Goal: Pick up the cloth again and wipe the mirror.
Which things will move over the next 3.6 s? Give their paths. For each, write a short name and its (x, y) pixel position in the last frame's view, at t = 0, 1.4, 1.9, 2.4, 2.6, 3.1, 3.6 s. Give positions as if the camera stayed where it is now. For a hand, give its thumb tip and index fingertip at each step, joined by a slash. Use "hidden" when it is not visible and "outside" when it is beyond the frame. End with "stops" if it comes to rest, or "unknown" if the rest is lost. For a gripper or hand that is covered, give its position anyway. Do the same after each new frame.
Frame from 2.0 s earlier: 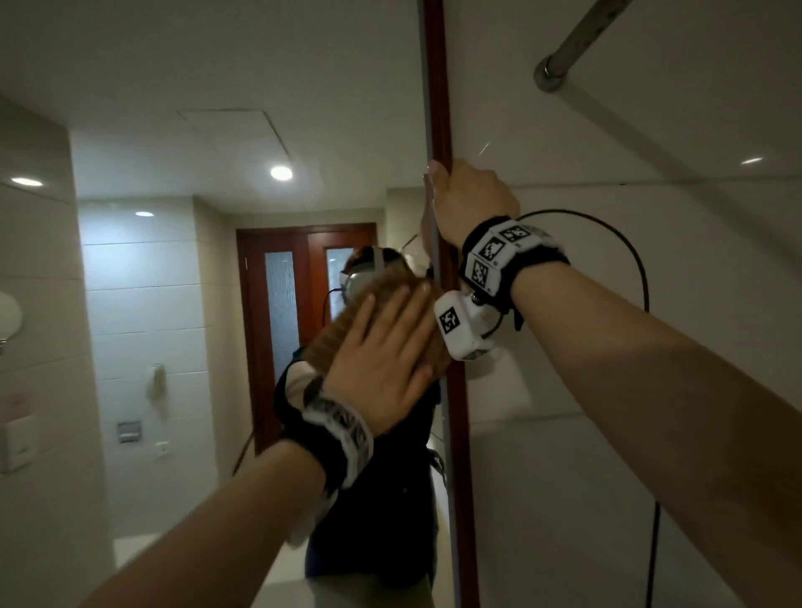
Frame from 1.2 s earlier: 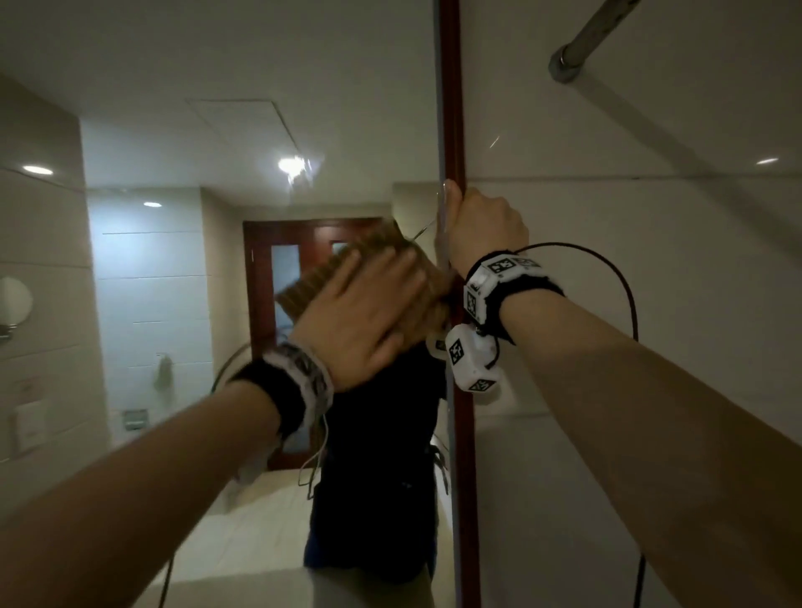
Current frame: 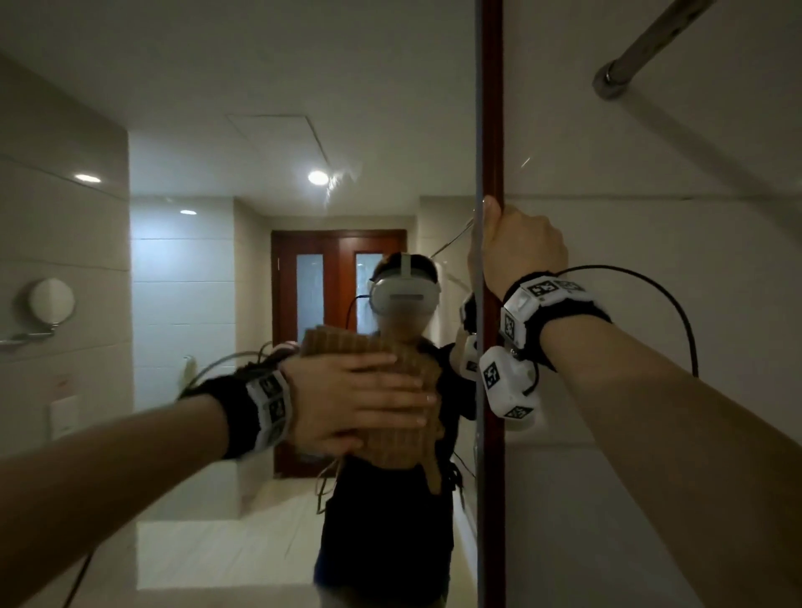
brown ribbed cloth: (376, 396) (409, 360) (407, 532) outside outside outside outside
left hand: (361, 432)/(419, 402) (454, 405)/(467, 344) unknown
right hand: (488, 196)/(499, 236) (489, 202)/(493, 251) unknown

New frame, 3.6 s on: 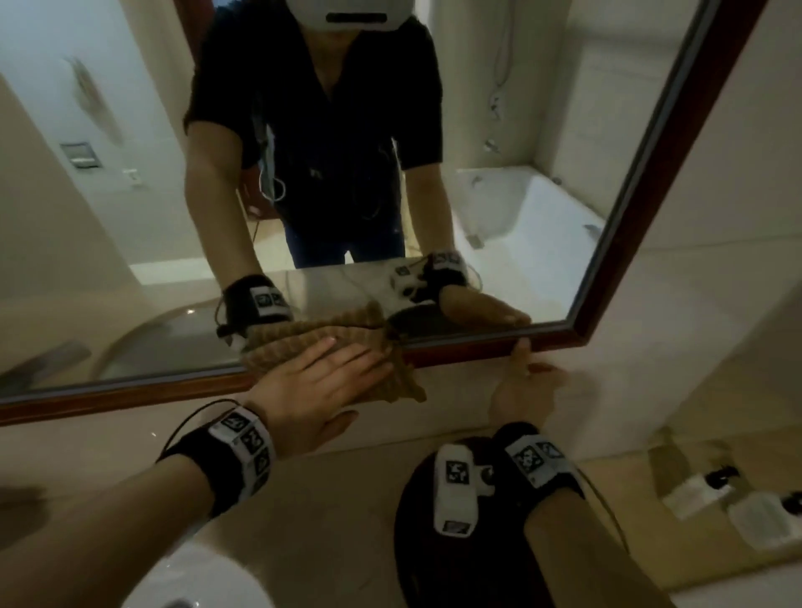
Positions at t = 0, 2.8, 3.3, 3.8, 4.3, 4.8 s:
brown ribbed cloth: (328, 361) (331, 196) outside outside outside outside
left hand: (349, 405)/(378, 356) (331, 245)/(401, 213) (196, 61)/outside outside/(36, 160) outside outside

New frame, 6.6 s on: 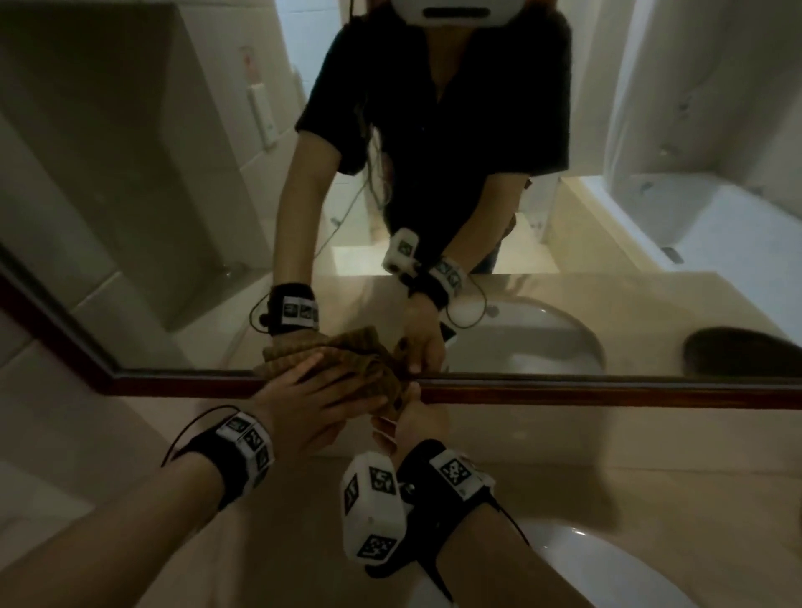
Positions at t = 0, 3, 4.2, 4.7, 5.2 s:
brown ribbed cloth: (336, 376) (175, 278) (395, 223) (419, 272) (436, 305)
left hand: (338, 417)/(378, 385) (196, 306)/(232, 273) (419, 270)/(481, 244) unknown
right hand: (411, 387)/(392, 397) (247, 393)/(256, 400) (453, 401)/(454, 411) (461, 395)/(462, 389) (466, 390)/(455, 392)

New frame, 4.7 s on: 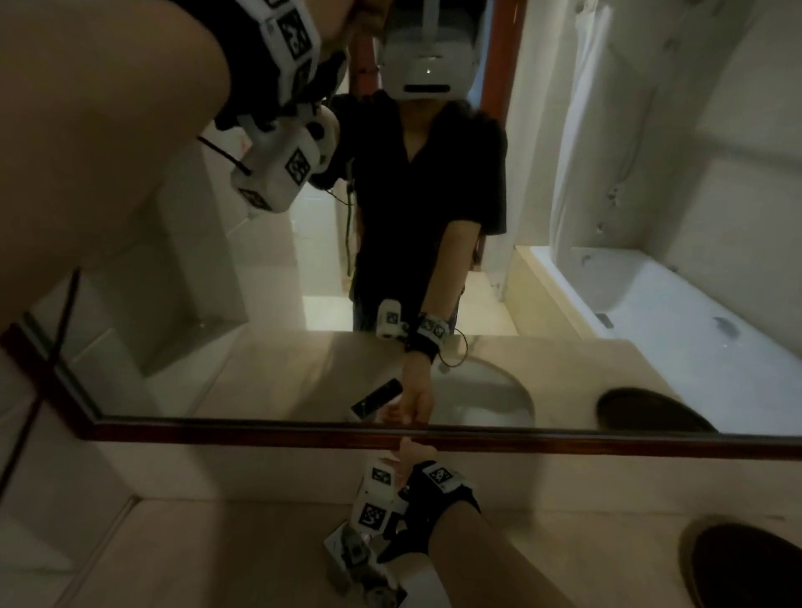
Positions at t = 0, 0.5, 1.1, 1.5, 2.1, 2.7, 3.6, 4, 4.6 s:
brown ribbed cloth: (366, 347) (380, 370) (377, 352) (366, 269) outside outside outside outside (384, 86)
right hand: (401, 443)/(404, 438) (407, 439)/(400, 440) (398, 427)/(390, 436) (395, 322)/(389, 304) outside outside outside outside (366, 144)/(399, 20)

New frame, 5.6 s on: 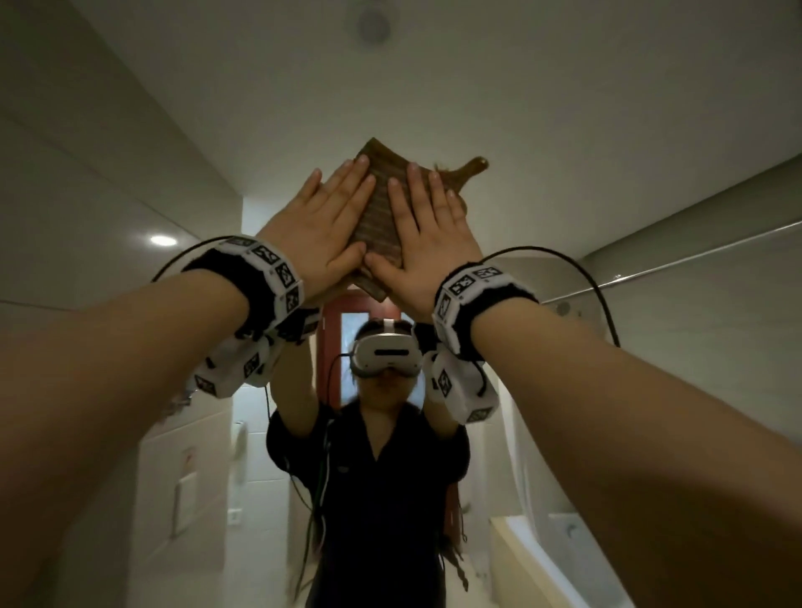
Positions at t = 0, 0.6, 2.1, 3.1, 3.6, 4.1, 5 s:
brown ribbed cloth: (388, 216) (376, 387) (516, 579) (507, 311) outside outside (650, 211)
left hand: (364, 246)/(370, 182) (354, 424)/(353, 347) outside/(464, 547) (503, 343)/(477, 275) outside outside (648, 246)/(624, 182)
right hand: (368, 253)/(398, 183) (357, 435)/(386, 349) outside/(502, 542) (496, 351)/(508, 271) outside outside (646, 259)/(653, 183)

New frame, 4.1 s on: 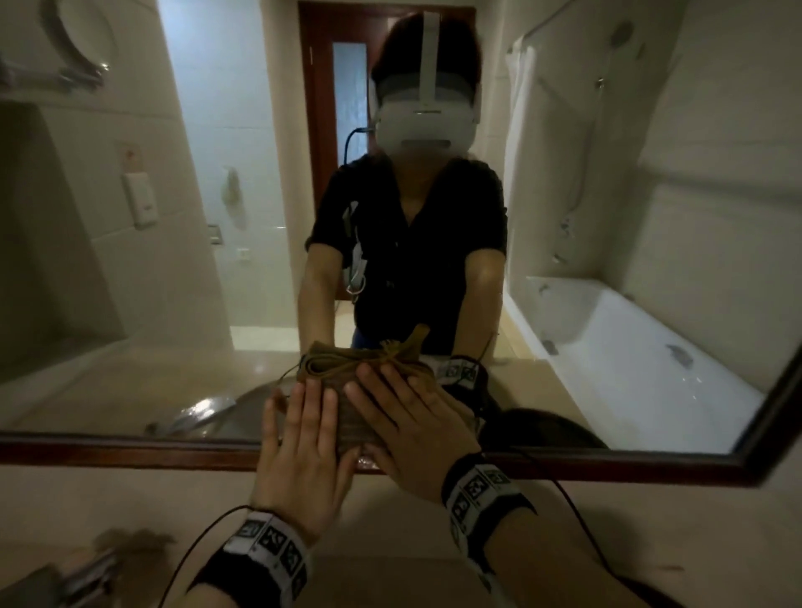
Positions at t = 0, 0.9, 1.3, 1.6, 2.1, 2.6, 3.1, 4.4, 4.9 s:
brown ribbed cloth: (363, 404) outside outside (574, 170) (504, 419) outside outside (648, 378) outside

